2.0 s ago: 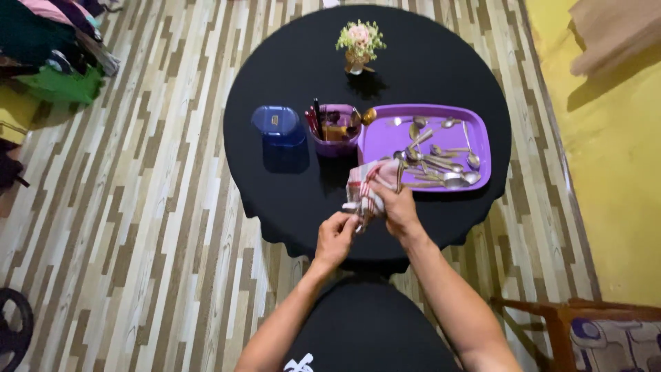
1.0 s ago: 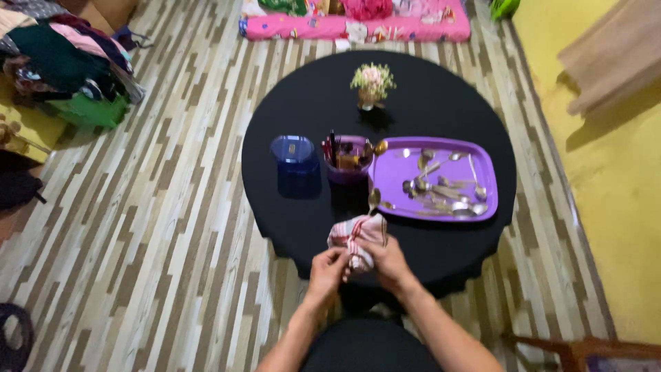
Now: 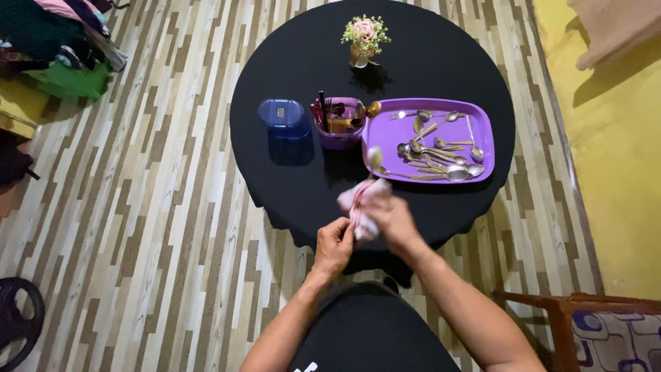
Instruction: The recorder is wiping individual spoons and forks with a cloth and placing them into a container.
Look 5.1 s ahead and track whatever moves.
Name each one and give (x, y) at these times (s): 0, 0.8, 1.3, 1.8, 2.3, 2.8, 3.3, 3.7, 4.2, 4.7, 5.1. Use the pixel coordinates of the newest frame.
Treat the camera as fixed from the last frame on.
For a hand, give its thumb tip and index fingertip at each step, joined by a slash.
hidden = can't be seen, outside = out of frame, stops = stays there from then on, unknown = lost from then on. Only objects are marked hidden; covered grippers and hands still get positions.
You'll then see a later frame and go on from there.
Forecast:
red and white checked cloth: (364, 205) (375, 237) (379, 192) (373, 209) (367, 194) (362, 194) (373, 192) (409, 171) (389, 197) (397, 195) (401, 192)
silver spoon: (365, 187) (322, 195) (368, 213) hidden hidden hidden (361, 217) (363, 202) (388, 194) (393, 208) (394, 208)
left hand: (353, 227)/(359, 231) (314, 191)/(325, 193) (364, 221)/(368, 223) (363, 232)/(363, 243) (358, 221)/(366, 222) (352, 217)/(360, 217) (358, 233)/(359, 231) (353, 232)/(355, 230) (375, 231)/(381, 230) (387, 232)/(392, 231) (387, 233)/(389, 231)
right hand: (356, 211)/(359, 202) (375, 237)/(376, 233) (373, 186)/(377, 186) (363, 221)/(368, 204) (356, 210)/(364, 192) (349, 203)/(354, 195) (360, 193)/(368, 189) (413, 160)/(412, 161) (389, 198)/(384, 195) (398, 195)/(393, 190) (400, 188)/(397, 181)

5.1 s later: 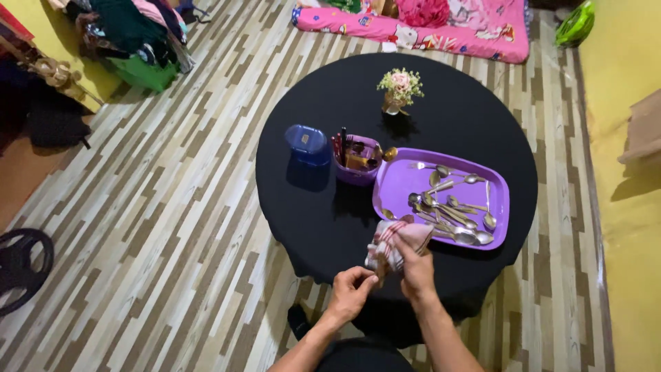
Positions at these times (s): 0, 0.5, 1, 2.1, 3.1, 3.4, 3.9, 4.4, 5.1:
red and white checked cloth: (398, 244) (349, 245) (333, 255) (395, 265) (350, 234) (393, 242) (383, 218) (391, 219) (366, 237)
silver spoon: (386, 257) (350, 230) (347, 240) (346, 231) (332, 237) (328, 239) (356, 242) (361, 241) (369, 225)
left hand: (373, 280)/(376, 279) (327, 263)/(333, 263) (319, 268)/(321, 269) (343, 221)/(348, 228) (325, 251)/(328, 249) (326, 243)/(327, 242) (347, 248)/(350, 248) (356, 246)/(359, 243) (334, 236)/(338, 229)
right hand: (397, 240)/(396, 232) (341, 247)/(345, 239) (322, 250)/(332, 248) (387, 274)/(389, 264) (345, 226)/(356, 225) (410, 232)/(409, 236) (374, 214)/(391, 208) (380, 217)/(394, 212) (351, 244)/(362, 239)

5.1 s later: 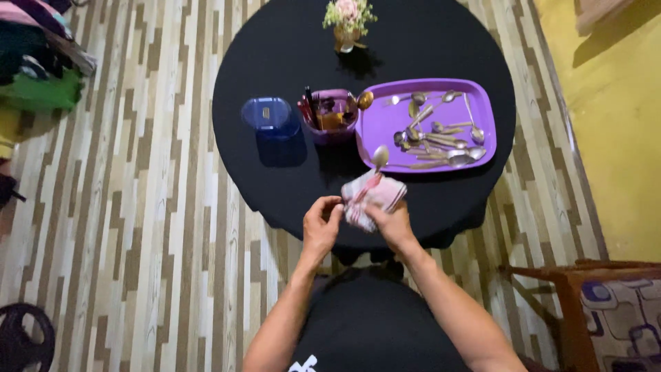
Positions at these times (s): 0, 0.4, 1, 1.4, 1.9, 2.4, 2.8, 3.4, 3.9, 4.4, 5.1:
red and white checked cloth: (372, 197) (362, 221) (375, 182) (368, 185) (404, 148) (410, 159) (413, 151) (352, 189) (352, 183) (384, 190) (400, 137)
silver spoon: (370, 184) (342, 202) (348, 187) (352, 178) (357, 167) (385, 191) (382, 189) (355, 175) (361, 162) (332, 153) (347, 181)
left hand: (340, 209)/(341, 200) (344, 199)/(347, 200) (354, 211)/(359, 203) (349, 218)/(358, 220) (356, 173)/(366, 176) (379, 201)/(384, 206) (373, 212)/(378, 218) (335, 212)/(345, 207) (328, 189)/(331, 194) (326, 143)/(333, 146) (346, 188)/(351, 185)
right hand: (360, 209)/(367, 200) (354, 243)/(357, 233) (369, 186)/(371, 172) (361, 207)/(363, 177) (404, 157)/(404, 149) (412, 159)/(406, 156) (418, 148)/(414, 141) (351, 188)/(350, 185) (342, 179)/(348, 184) (376, 195)/(379, 190) (392, 127)/(400, 122)

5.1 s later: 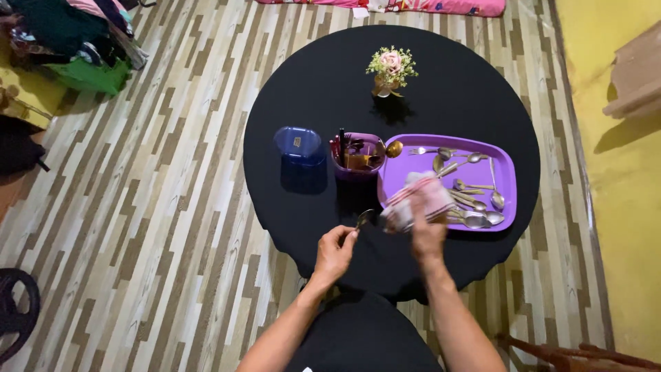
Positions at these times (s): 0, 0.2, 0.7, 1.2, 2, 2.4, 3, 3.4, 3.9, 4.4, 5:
red and white checked cloth: (416, 202) (366, 221) (368, 237) (362, 221) (375, 214) (425, 215) (425, 249) (394, 251) (427, 241) (473, 251) (422, 235)
silver spoon: (355, 230) hidden hidden hidden (362, 233) (385, 230) (359, 230) (386, 238) (421, 247) (459, 257) (428, 241)
left hand: (353, 237)/(358, 235) (350, 241)/(355, 241) (346, 244)/(353, 246) (339, 239)/(346, 237) (361, 239)/(366, 235) (380, 238)/(385, 235) (351, 237)/(357, 236) (370, 253)/(374, 253) (412, 246)/(416, 248) (454, 261)/(456, 262) (411, 256)/(412, 256)
right hand: (410, 193)/(419, 186) (365, 220)/(371, 217) (361, 234)/(367, 231) (352, 220)/(358, 217) (377, 217)/(382, 210) (430, 212)/(438, 206) (423, 236)/(434, 243) (390, 241)/(397, 243) (436, 245)/(444, 229) (495, 255)/(506, 238) (428, 234)/(439, 225)

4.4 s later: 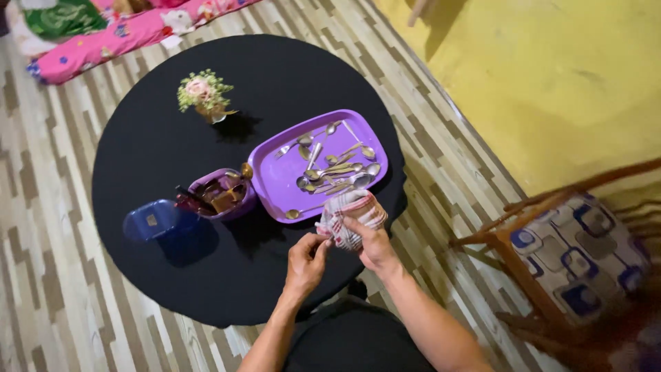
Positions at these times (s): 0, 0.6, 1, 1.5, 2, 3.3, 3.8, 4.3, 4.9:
red and white checked cloth: (350, 217) (298, 235) (254, 252) (267, 240) (250, 270) (267, 262) stops
silver spoon: (329, 238) (302, 240) (284, 241) (264, 243) (234, 263) (191, 209) (206, 206) hidden hidden
slender gold-toned spoon: (313, 208) (313, 208) (313, 208) (313, 208) (313, 208) (313, 208) (313, 208) (313, 208) (298, 195)
left hand: (327, 245)/(330, 243) (294, 264)/(296, 263) (255, 289)/(257, 283) (266, 274)/(266, 269) (228, 258)/(230, 255) (190, 207)/(191, 202) (205, 211)/(200, 205) (245, 230)/(236, 224) (284, 213)/(280, 206)
right hand: (344, 222)/(346, 200) (288, 239)/(296, 222) (236, 253)/(251, 233) (249, 236)/(259, 223) (239, 280)/(248, 278) (196, 201)/(186, 198) (217, 214)/(207, 203) (301, 204)/(303, 200) (295, 196)/(295, 195)

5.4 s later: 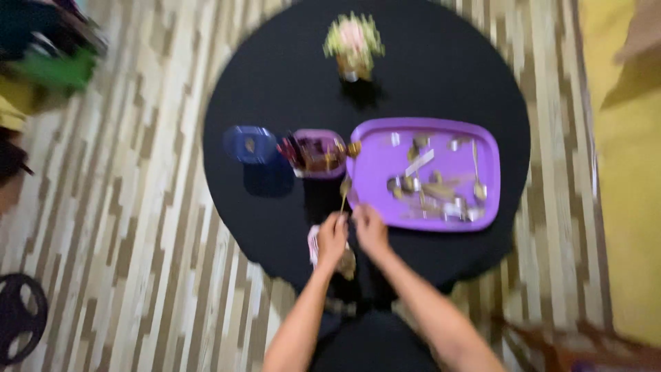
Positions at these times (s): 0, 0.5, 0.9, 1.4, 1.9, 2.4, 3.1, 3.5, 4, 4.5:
red and white checked cloth: (330, 251) (333, 250) (327, 255) (329, 259) (340, 266) (338, 272) (327, 283) (337, 264) (335, 266) (348, 263)
slender gold-toned spoon: (342, 208) (309, 237) (319, 243) (332, 250) (347, 258) (353, 251) (348, 245) (349, 237) (350, 233) (358, 230)
left hand: (342, 219)/(348, 220) (299, 254)/(306, 254) (306, 279)/(312, 279) (322, 284)/(329, 287) (334, 284)/(339, 290) (326, 295)/(331, 300) (320, 295)/(325, 295) (322, 287)/(325, 286) (326, 284)/(334, 276) (337, 283)/(342, 277)
right hand: (357, 211)/(355, 213) (337, 246)/(338, 240) (322, 251)/(331, 256) (329, 250)/(339, 255) (341, 261)/(348, 263) (330, 274)/(341, 270) (320, 274)/(326, 271) (338, 264)/(338, 254) (336, 267)/(338, 258) (350, 263)/(351, 255)

